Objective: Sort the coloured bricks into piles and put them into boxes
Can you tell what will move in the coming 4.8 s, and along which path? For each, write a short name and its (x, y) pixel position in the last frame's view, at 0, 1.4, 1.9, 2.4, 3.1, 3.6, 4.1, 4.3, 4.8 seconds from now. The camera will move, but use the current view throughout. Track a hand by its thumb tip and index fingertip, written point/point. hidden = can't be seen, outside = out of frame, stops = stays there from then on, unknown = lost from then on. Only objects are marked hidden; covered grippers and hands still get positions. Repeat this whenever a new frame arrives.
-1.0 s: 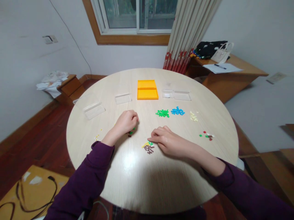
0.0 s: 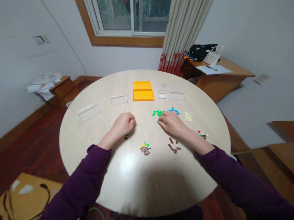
long green brick: hidden (161, 116) (175, 135) (176, 139) (176, 139) (176, 139) hidden hidden hidden
long green brick: hidden hidden hidden hidden (165, 116) (163, 122) (175, 137) stops
flat green brick: (158, 122) (158, 119) (158, 119) (158, 119) (158, 119) (158, 119) (158, 119) (158, 119) (165, 127)
right hand: (159, 121)/(159, 123) (165, 118)/(158, 120) (174, 133)/(175, 138) (162, 120)/(158, 122) (168, 119)/(165, 121) (168, 121)/(165, 121) (177, 134)/(175, 139) (169, 127)/(165, 129) (165, 126)/(166, 129)

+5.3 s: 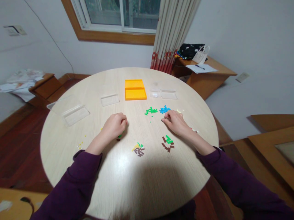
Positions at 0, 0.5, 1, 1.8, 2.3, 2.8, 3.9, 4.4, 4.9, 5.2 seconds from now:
flat green brick: (163, 120) (164, 120) (164, 129) hidden hidden hidden hidden hidden hidden hidden
small green brick: hidden hidden hidden (157, 119) (155, 122) (145, 129) (141, 134) (145, 135) (143, 141) (144, 140)
left hand: (122, 122)/(127, 127) (122, 122)/(126, 127) (122, 121)/(126, 126) (122, 121)/(126, 126) (120, 120)/(124, 125) (119, 118)/(124, 123) (119, 118)/(122, 122) stops
right hand: (163, 118)/(165, 119) (168, 121)/(161, 121) (169, 130)/(164, 132) (165, 118)/(157, 120) (161, 122)/(155, 125) (151, 132)/(148, 134) (148, 138)/(144, 137) (151, 139)/(147, 140) (149, 138)/(144, 142) (145, 139)/(145, 142)

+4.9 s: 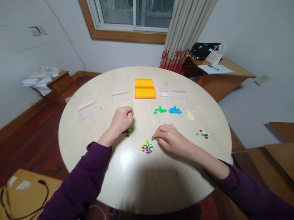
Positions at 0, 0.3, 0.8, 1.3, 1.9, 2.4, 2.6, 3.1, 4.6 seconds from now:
tiny green brick: (159, 122) (159, 122) (159, 122) (183, 128) (191, 131) (192, 128) (193, 127) (195, 128) hidden
right hand: (158, 137)/(152, 140) (154, 138)/(153, 141) (163, 123)/(158, 124) (186, 127)/(182, 131) (193, 130)/(191, 133) (194, 128)/(190, 130) (197, 128)/(192, 129) (202, 130)/(193, 130) (196, 122)/(189, 122)

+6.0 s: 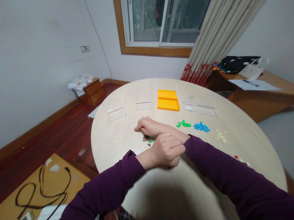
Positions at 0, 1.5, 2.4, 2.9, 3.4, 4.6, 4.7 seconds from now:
tiny pale yellow brick: (135, 130) (128, 135) stops
small green brick: hidden hidden (174, 133) (152, 136) stops
small green brick: hidden hidden hidden hidden (179, 125) (189, 134) (191, 133)
left hand: (177, 151)/(175, 155) (181, 156)/(178, 162) (190, 166)/(180, 170) (191, 166)/(183, 172) (192, 169)/(184, 173) stops
right hand: (142, 128)/(136, 132) (164, 121)/(158, 123) (177, 134)/(174, 137) (154, 135)/(151, 138) (184, 127)/(180, 129) (195, 141)/(185, 136) (197, 142)/(186, 137)

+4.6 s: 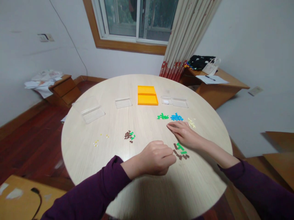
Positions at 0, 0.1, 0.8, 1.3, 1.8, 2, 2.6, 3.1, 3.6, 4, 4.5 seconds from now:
small green brick: (168, 125) (169, 125) (170, 127) (171, 129) (170, 129) (170, 129) (160, 132) (153, 143) stops
left hand: (169, 158)/(163, 164) (169, 158)/(163, 164) (169, 157)/(163, 164) (169, 156)/(165, 164) (169, 159)/(164, 165) (169, 160)/(164, 166) (184, 188)/(175, 191) (178, 185)/(174, 185) stops
right hand: (172, 131)/(164, 128) (174, 131)/(165, 129) (171, 128)/(169, 129) (172, 129)/(170, 130) (174, 130)/(169, 131) (174, 130)/(169, 131) (164, 134)/(159, 135) (157, 142)/(153, 146) (155, 141)/(151, 146) (167, 119)/(161, 120) (165, 122)/(160, 124)

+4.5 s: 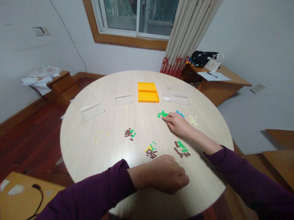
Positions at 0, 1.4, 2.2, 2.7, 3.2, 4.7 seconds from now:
small green brick: (163, 118) (161, 119) (161, 121) (187, 130) (202, 132) hidden
right hand: (166, 120)/(161, 121) (162, 118)/(167, 121) (166, 122)/(161, 125) (193, 132)/(185, 132) (208, 134)/(200, 135) (175, 118)/(168, 119)

